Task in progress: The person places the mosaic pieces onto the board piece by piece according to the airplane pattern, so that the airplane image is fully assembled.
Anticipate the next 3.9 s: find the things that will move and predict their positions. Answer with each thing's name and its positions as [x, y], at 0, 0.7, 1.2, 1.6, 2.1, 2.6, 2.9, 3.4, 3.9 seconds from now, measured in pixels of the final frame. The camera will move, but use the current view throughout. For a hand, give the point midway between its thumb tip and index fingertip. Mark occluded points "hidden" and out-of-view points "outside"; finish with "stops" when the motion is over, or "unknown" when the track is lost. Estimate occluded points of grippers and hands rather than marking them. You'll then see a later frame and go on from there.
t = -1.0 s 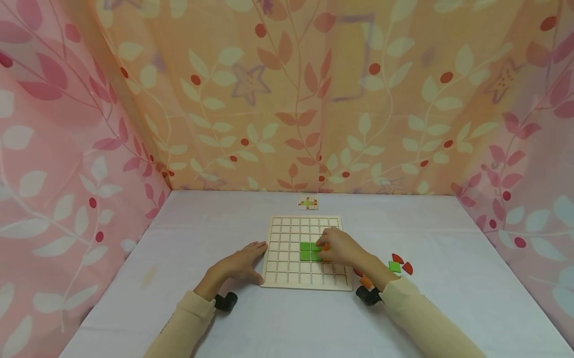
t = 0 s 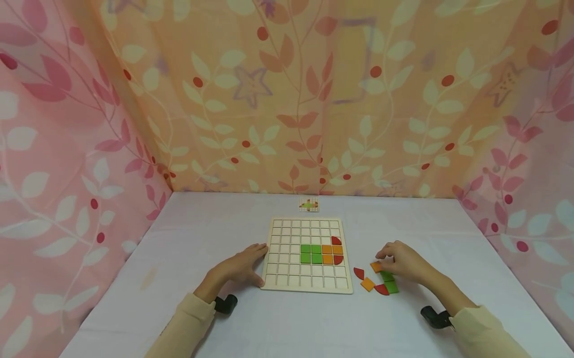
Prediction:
right hand: [377, 267] [393, 276] [397, 276] [397, 275] [397, 275] [397, 275] [397, 275] [398, 275] [394, 266]

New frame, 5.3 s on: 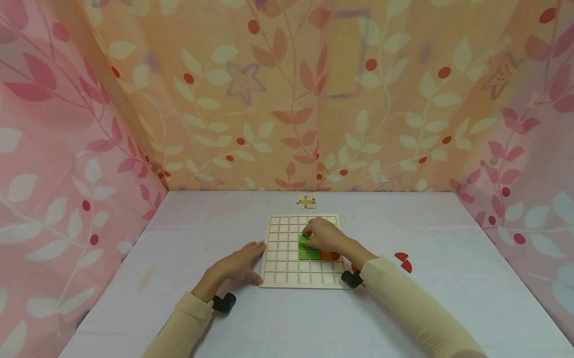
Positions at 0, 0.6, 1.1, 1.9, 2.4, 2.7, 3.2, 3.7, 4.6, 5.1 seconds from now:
green square tile: [303, 240] [293, 245] stops
right hand: [303, 242] [292, 248] [299, 240] [357, 254] [378, 269] [381, 271] [382, 271] [388, 272] [388, 271] [384, 265]

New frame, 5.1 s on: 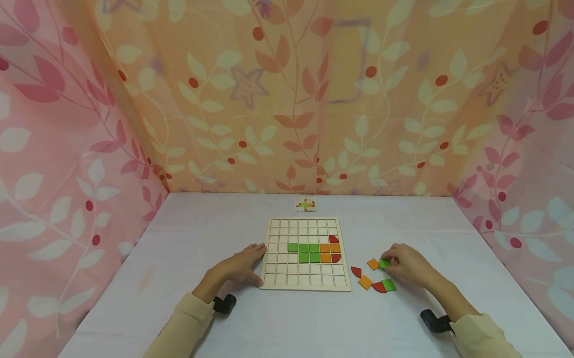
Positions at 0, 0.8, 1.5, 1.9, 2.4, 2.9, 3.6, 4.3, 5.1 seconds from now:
green square tile: [384, 264] [347, 252] [314, 249] [302, 253] [293, 255] stops
right hand: [384, 268] [344, 256] [312, 252] [300, 255] [291, 259] [290, 260] [290, 259] [290, 259] [310, 256]

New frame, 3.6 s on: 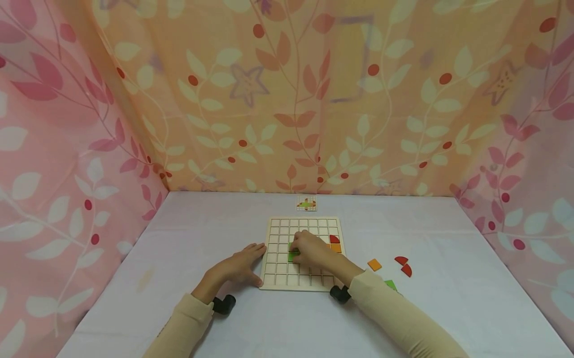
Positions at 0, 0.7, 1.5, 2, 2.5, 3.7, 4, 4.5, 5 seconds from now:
right hand: [290, 259] [291, 260] [310, 256] [346, 262] [371, 276] [388, 294] [388, 293] [388, 294] [388, 289]

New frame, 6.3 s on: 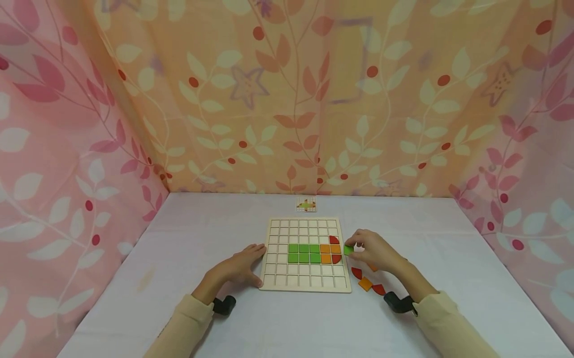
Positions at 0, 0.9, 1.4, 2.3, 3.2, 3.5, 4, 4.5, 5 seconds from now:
green square tile: [348, 250] [306, 247] [294, 249] [282, 256] stops
right hand: [346, 253] [307, 249] [290, 253] [278, 259] [278, 259] [280, 252] [297, 245] [327, 240] [357, 245]

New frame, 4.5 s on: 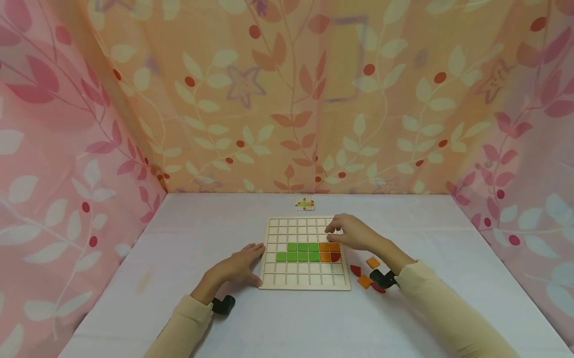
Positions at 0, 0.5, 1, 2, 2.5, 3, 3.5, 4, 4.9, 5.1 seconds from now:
red quarter-circle tile: hidden hidden hidden [398, 257] [398, 257] [398, 257] [397, 256] [385, 245] [347, 230] [340, 229]
right hand: [325, 239] [356, 243] [382, 254] [400, 263] [400, 263] [399, 263] [398, 261] [384, 251] [346, 234] [339, 234]

